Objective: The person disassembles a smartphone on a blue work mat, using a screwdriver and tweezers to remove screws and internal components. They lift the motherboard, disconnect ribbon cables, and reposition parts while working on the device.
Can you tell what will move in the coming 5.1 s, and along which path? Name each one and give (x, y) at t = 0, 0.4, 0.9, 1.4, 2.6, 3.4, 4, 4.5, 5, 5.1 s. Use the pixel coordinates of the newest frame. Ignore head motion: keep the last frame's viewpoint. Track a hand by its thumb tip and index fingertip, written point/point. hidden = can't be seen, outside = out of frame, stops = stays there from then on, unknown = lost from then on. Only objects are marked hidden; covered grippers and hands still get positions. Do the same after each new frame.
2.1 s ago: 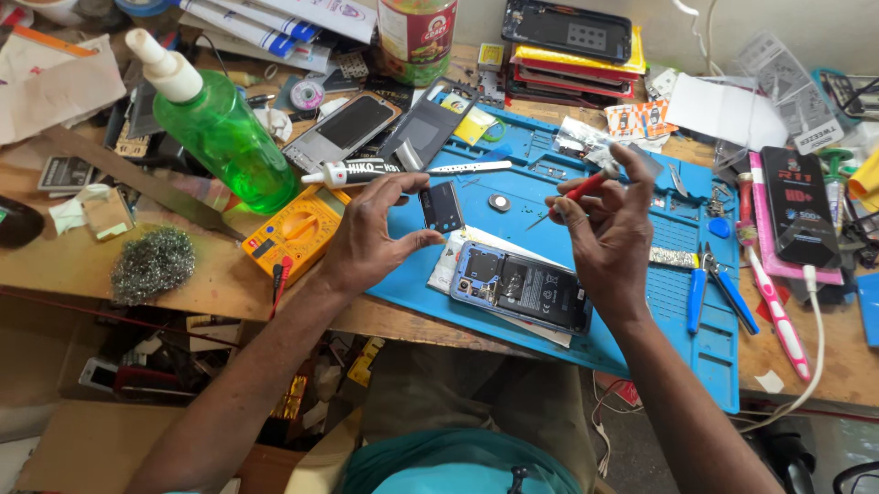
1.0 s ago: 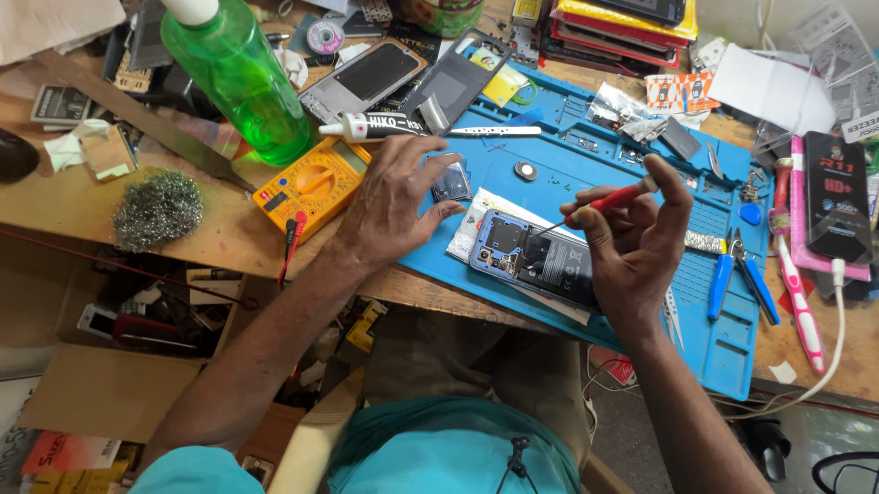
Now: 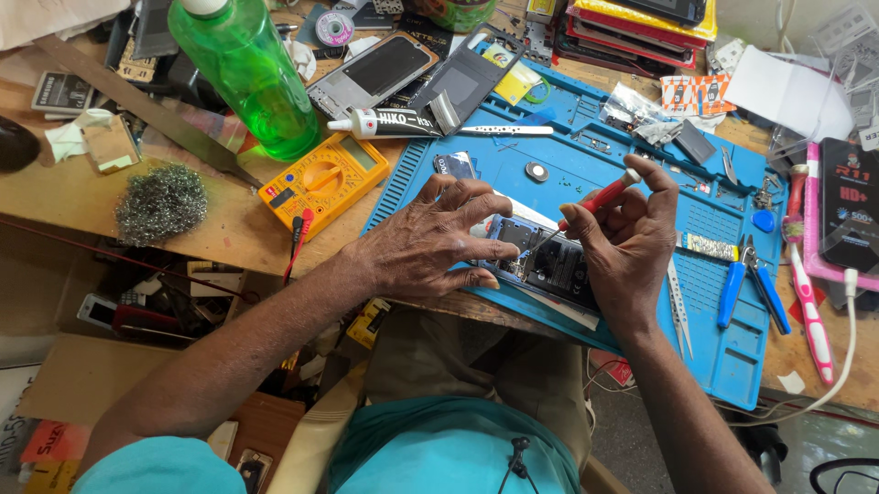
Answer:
red-handled precision screwdriver: (591, 204) (588, 205) (564, 236) (557, 228) (562, 228) (569, 218) (640, 165) (640, 174) (627, 163) (626, 162)
left hand: (490, 287)/(511, 256) (489, 290)/(510, 257) (490, 293)/(518, 256) (490, 292)/(517, 254) (467, 237)/(491, 226) (479, 243)/(491, 208) (486, 260)/(501, 234) (460, 208)/(443, 126) (446, 208)/(434, 133) (450, 208)/(437, 134)
right hand: (566, 209)/(625, 162) (564, 212)/(624, 163) (554, 240)/(580, 201) (551, 238)/(550, 201) (545, 229)/(562, 191) (562, 228)/(589, 179) (628, 165)/(674, 121) (638, 169)/(687, 136) (617, 163)/(662, 119) (618, 165)/(662, 122)

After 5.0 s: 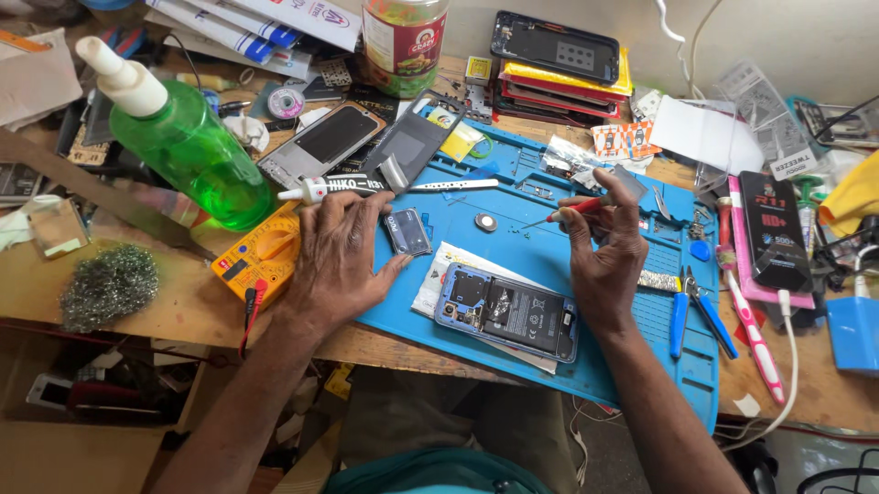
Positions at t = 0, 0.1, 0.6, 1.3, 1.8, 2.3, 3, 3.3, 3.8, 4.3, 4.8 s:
red-handled precision screwdriver: (570, 211) (568, 211) (565, 210) (572, 216) (574, 217) (569, 213) (527, 239) stops
left hand: (405, 262)/(387, 193) (409, 263)/(391, 195) (413, 259)/(400, 192) (465, 257)/(473, 237) (507, 243)/(508, 235) (491, 174)/(498, 144) (473, 243)/(487, 143) (471, 234)/(487, 142) stops
right hand: (561, 212)/(595, 172) (562, 214)/(594, 175) (560, 211)/(590, 173) (569, 212)/(602, 176) (572, 215)/(612, 180) (562, 216)/(594, 178) (522, 238)/(547, 199) stops

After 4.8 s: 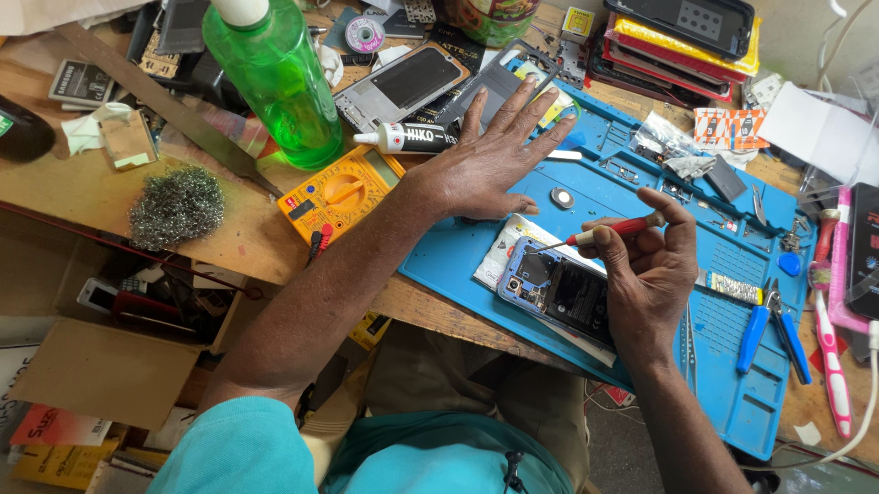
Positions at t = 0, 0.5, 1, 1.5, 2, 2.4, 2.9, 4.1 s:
red-handled precision screwdriver: (599, 233) (598, 234) (596, 238) (585, 247) (549, 231) (555, 229) (550, 234) (548, 232)
right hand: (600, 229)/(639, 194) (598, 232)/(639, 195) (593, 236)/(640, 201) (574, 251)/(618, 213) (533, 247)/(541, 193) (535, 241)/(541, 198) stops

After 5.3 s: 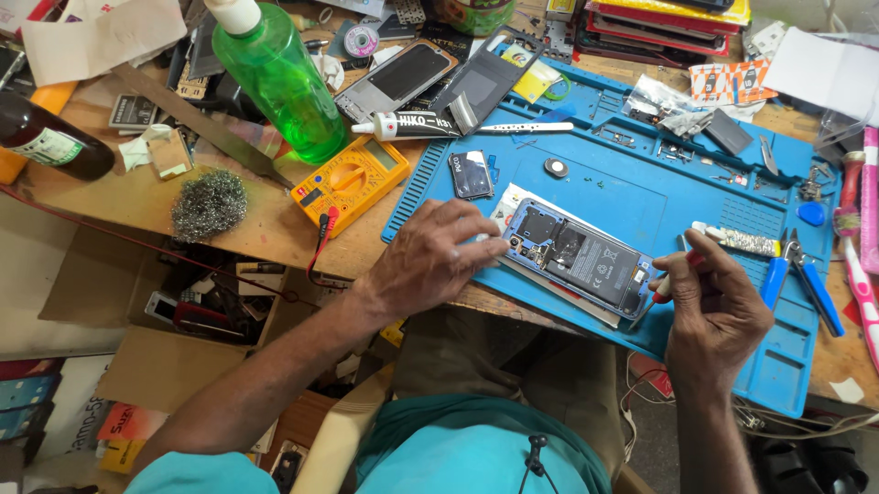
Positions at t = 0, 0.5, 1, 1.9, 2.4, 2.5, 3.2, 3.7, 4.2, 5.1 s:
red-handled precision screwdriver: (666, 284) (668, 284) (663, 282) (665, 283) (665, 286) (663, 285) (690, 241) (657, 235) stops
small black motherboard cover plate: (471, 176) (471, 176) (471, 176) (471, 176) (471, 176) (471, 176) (476, 173) (539, 225) stops
left hand: (493, 267)/(509, 242) (487, 290)/(513, 255) (487, 302)/(518, 261) (482, 289)/(515, 257) (496, 274)/(511, 227) (500, 271)/(513, 224) (475, 201)/(476, 134) (521, 259)/(557, 178) (500, 235)/(525, 182) (505, 250)/(527, 198)
right hand: (675, 261)/(689, 234) (675, 263)/(689, 238) (667, 262)/(682, 236) (673, 261)/(689, 234) (671, 264)/(685, 237) (669, 262)/(684, 235) (671, 252)/(694, 209) (579, 268)/(589, 214) (554, 220)/(550, 199) (535, 250)/(548, 205)

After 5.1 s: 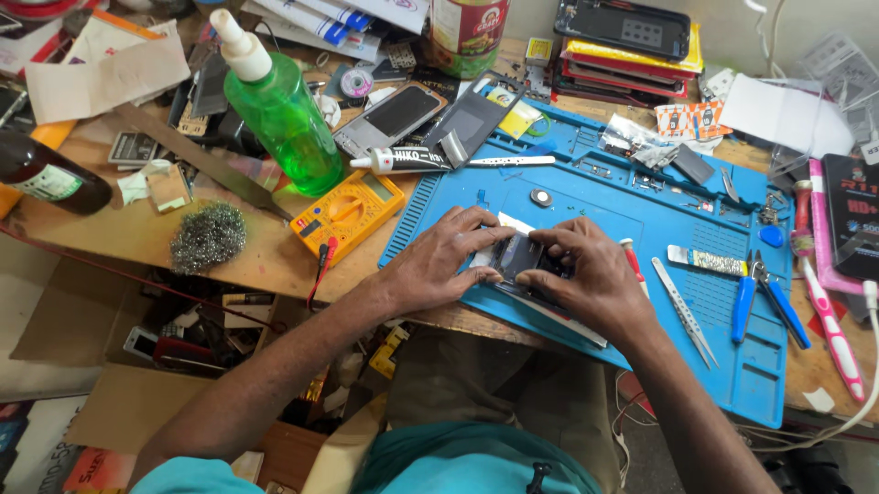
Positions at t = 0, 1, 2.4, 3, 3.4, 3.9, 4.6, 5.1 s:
left hand: (494, 280)/(514, 231) (492, 289)/(512, 232) (488, 289)/(502, 224) (491, 283)/(503, 223) (491, 283)/(507, 232) (497, 284)/(504, 243) (481, 310)/(504, 272) (494, 342)/(511, 284)
right hand: (522, 279)/(533, 237) (523, 292)/(527, 238) (528, 287)/(517, 243) (524, 289)/(512, 243) (519, 290)/(523, 241) (523, 289)/(520, 249) (526, 327)/(520, 279) (575, 295)/(573, 256)

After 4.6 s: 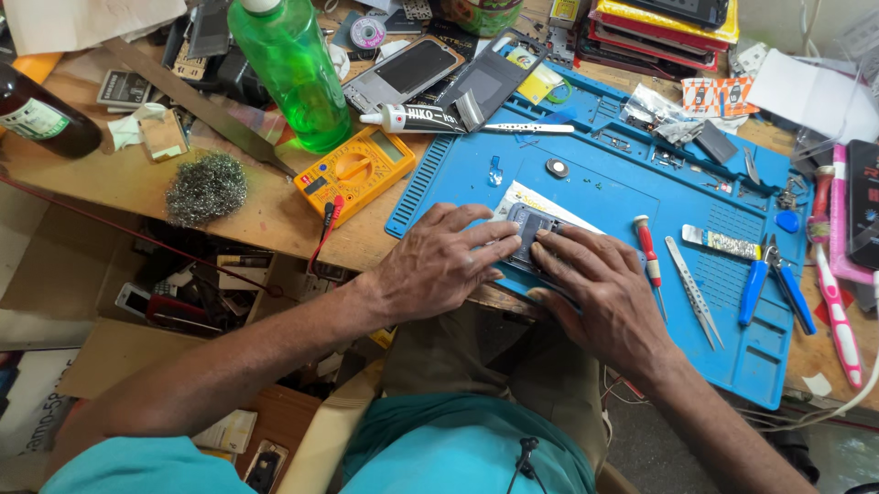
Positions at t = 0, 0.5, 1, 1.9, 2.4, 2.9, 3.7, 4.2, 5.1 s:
red-handled precision screwdriver: (650, 261) (650, 261) (688, 230) (630, 156) (623, 214) (600, 240) stops
left hand: (493, 276)/(521, 237) (505, 309)/(527, 250) (505, 279)/(532, 246) (506, 265)/(528, 247) (505, 262)/(528, 242) (505, 267)/(529, 246) (505, 266)/(529, 245) (493, 274)/(528, 259) (494, 274)/(528, 259)
right hand: (539, 296)/(536, 246) (593, 265)/(595, 224) (684, 248)/(699, 199) (612, 169)/(660, 116) (609, 224)/(686, 166) (587, 248)/(651, 192) (583, 245)/(642, 187) (585, 245)/(647, 188) (586, 248)/(648, 193)

